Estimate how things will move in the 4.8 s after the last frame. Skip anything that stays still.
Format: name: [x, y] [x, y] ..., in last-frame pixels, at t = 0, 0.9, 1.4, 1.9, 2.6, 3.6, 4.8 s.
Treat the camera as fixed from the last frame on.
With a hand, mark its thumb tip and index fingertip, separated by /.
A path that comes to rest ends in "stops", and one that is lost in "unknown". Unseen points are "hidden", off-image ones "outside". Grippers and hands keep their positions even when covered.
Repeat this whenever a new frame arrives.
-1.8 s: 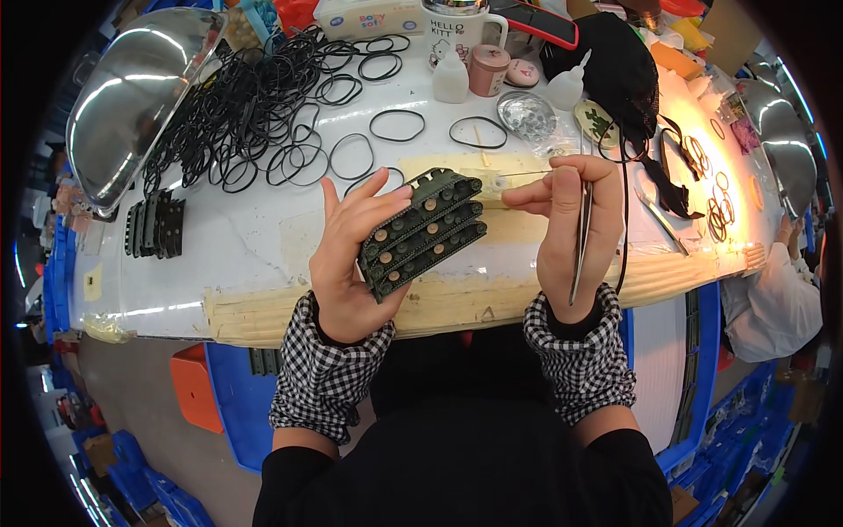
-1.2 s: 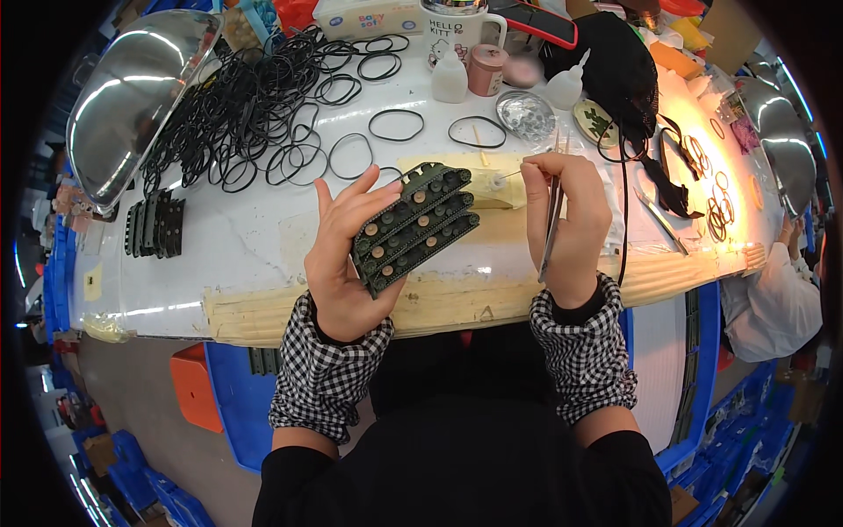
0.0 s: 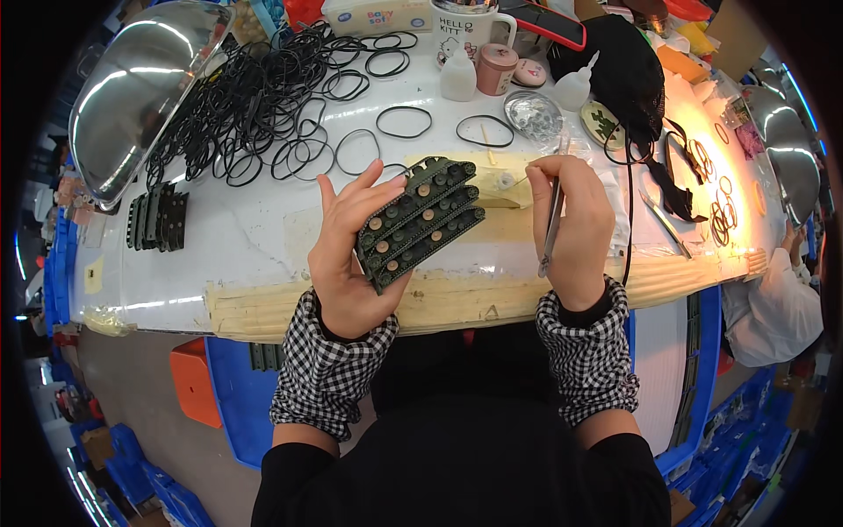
metal tweezers: [553, 215] [570, 242] [578, 227] [576, 228] [580, 216] [564, 237] [565, 247]
thin glue applicator needle: [520, 179] [502, 201] [526, 176] [501, 175] [504, 159] [493, 187] [493, 202]
right hand: [537, 169]/[546, 172] [542, 186]/[530, 184] [550, 169]/[551, 173] [538, 163]/[535, 157] [546, 149]/[538, 145] [529, 177]/[520, 176] [528, 194]/[524, 190]

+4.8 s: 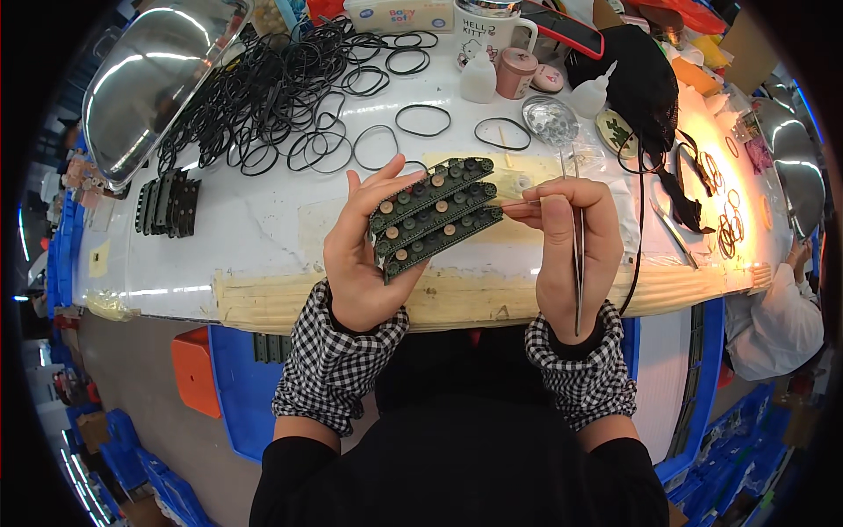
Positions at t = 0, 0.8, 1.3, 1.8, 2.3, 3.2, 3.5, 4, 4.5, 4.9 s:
metal tweezers: [578, 250] [571, 226] [564, 235] [592, 230] [597, 247] [568, 243] [569, 218] [557, 251] [553, 252] [567, 218]
thin glue applicator needle: [510, 203] [537, 180] [502, 179] [526, 169] [542, 184] [509, 197] [534, 182] [493, 223] [489, 223] [534, 183]
right hand: [544, 197]/[540, 193] [556, 178]/[563, 177] [520, 174]/[519, 166] [552, 163]/[552, 160] [566, 186]/[571, 184] [531, 193]/[531, 184] [552, 179]/[561, 176] [511, 214]/[516, 204] [509, 215]/[514, 205] [552, 179]/[559, 174]

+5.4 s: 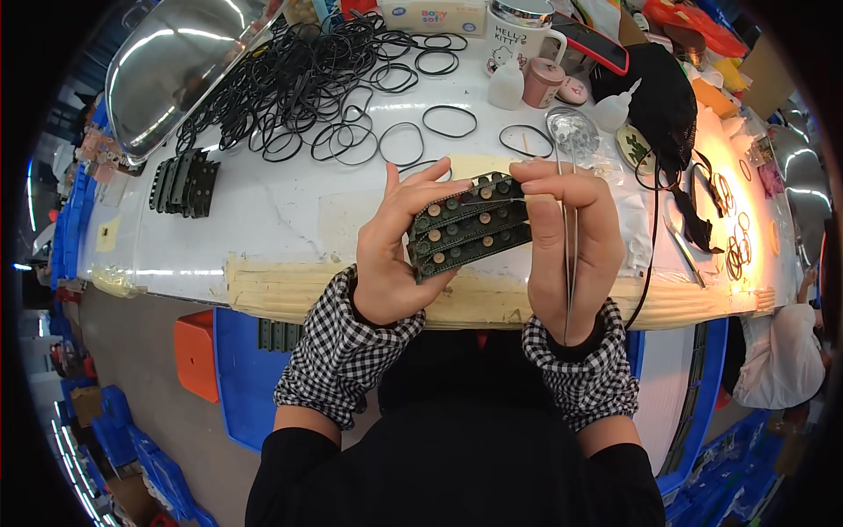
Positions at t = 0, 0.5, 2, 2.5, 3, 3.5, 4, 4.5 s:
stack of dark green model tank hulls: [472, 223] hidden [467, 218] [464, 212] [467, 213] [467, 213] [462, 207] [470, 226]
metal tweezers: [570, 248] [560, 244] [551, 251] [576, 227] [553, 260] [542, 261] [585, 227] [550, 244]
thin glue applicator needle: [501, 200] [491, 197] [487, 218] [548, 194] [489, 235] [479, 235] [556, 189] [480, 201]
right hand: [525, 196]/[531, 186] [517, 195]/[523, 185] [506, 213]/[514, 204] [568, 188]/[577, 187] [501, 232]/[512, 220] [500, 229]/[509, 220] [574, 186]/[582, 185] [497, 198]/[506, 188]

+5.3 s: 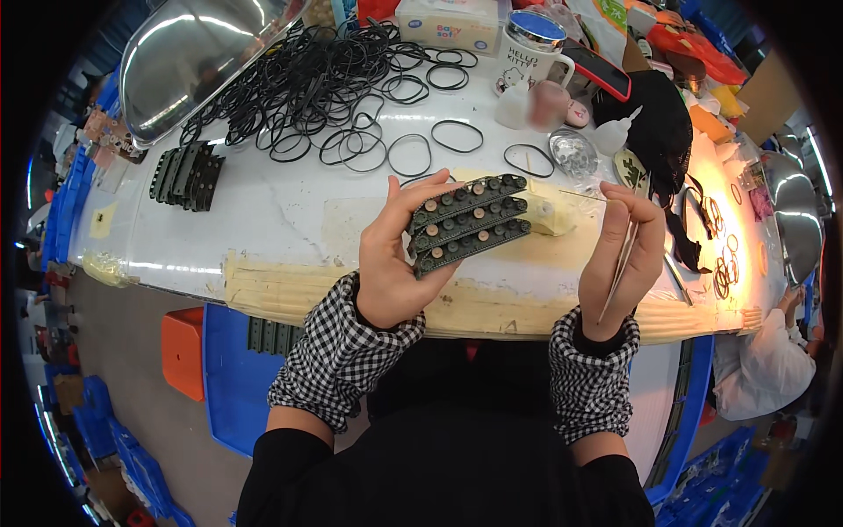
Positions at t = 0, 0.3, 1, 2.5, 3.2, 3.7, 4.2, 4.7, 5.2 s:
stack of dark green model tank hulls: [468, 221] [456, 213] [448, 212] [331, 245] [401, 223] [385, 229] [376, 238] stops
metal tweezers: [622, 260] [571, 249] [570, 244] [737, 104] [737, 171] [744, 105] [743, 67] hidden hidden
blue plastic tray with tank parts and bubble wrap: hidden hidden outside outside [572, 8] outside outside outside hidden
left hand: [460, 250]/[456, 193] [449, 239]/[435, 180] [445, 238]/[432, 184] [328, 266]/[316, 227] [384, 247]/[405, 208] [381, 310]/[391, 224] outside/[406, 24] outside outside/[767, 425]
right hand: [610, 202]/[608, 199] [561, 215]/[568, 212] [553, 213]/[563, 204] [717, 71]/[725, 79] [729, 124]/[722, 110] [714, 56]/[714, 63] [716, 47]/[712, 52] unknown

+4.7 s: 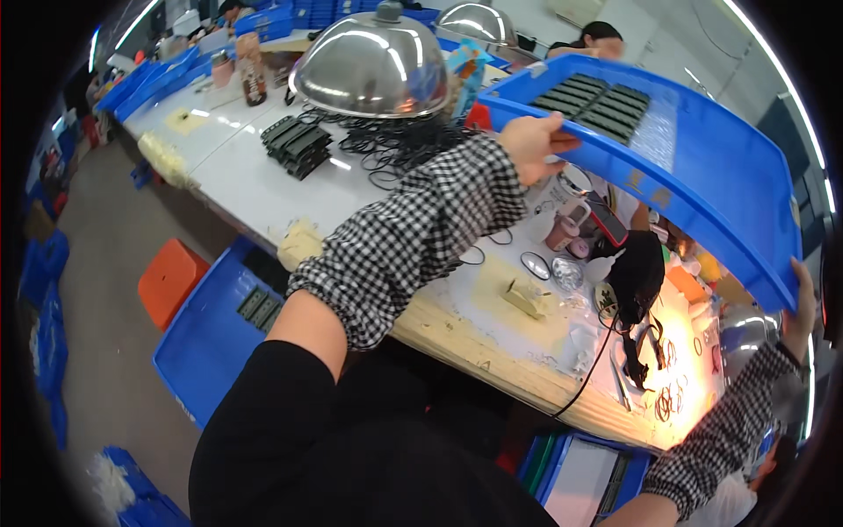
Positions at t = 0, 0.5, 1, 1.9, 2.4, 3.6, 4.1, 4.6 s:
metal tweezers: hidden hidden hidden [261, 181] hidden [280, 277] [430, 362] [490, 403]
blue plastic tray with tank parts and bubble wrap: [659, 142] [702, 286] [265, 373] [159, 197] [168, 202] [126, 267] [150, 267] [172, 263]
left hand: [558, 115]/[569, 128] [617, 283]/[634, 268] [80, 411]/[96, 375] [93, 272]/[94, 278] [106, 257]/[106, 264] [109, 335]/[116, 329] [136, 309]/[142, 309] [154, 304]/[161, 308]

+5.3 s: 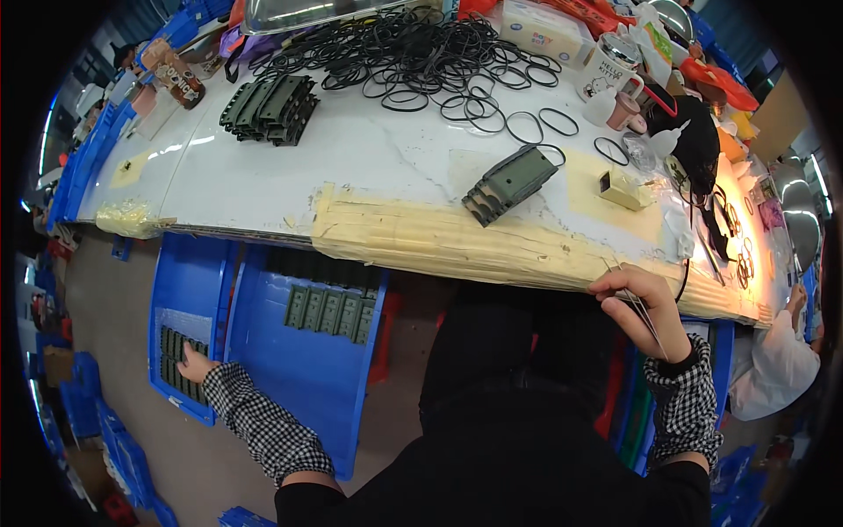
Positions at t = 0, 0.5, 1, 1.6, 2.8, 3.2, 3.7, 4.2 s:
stack of dark green model tank hulls: [510, 184] [510, 184] [494, 184] [546, 186] [595, 199] [602, 201] [611, 213] [616, 213]
metal tweezers: [643, 316] [576, 195] [533, 175] [595, 159] [661, 215] [699, 220] [690, 229] [689, 231]
thin glue applicator needle: hidden hidden hidden hidden [636, 182] [662, 176] [654, 202] [654, 199]
left hand: [196, 340]/[195, 351] [494, 225]/[488, 144] [491, 218]/[516, 172] [534, 247]/[547, 157] [583, 225]/[583, 170] [584, 229]/[597, 171] [601, 239]/[600, 181] [604, 243]/[615, 183]
right hand: [606, 300]/[601, 291] [549, 201]/[563, 173] [522, 201]/[517, 156] [571, 207]/[575, 155] [642, 189]/[649, 179] [676, 182]/[680, 177] [669, 200]/[664, 195] [672, 195]/[666, 193]

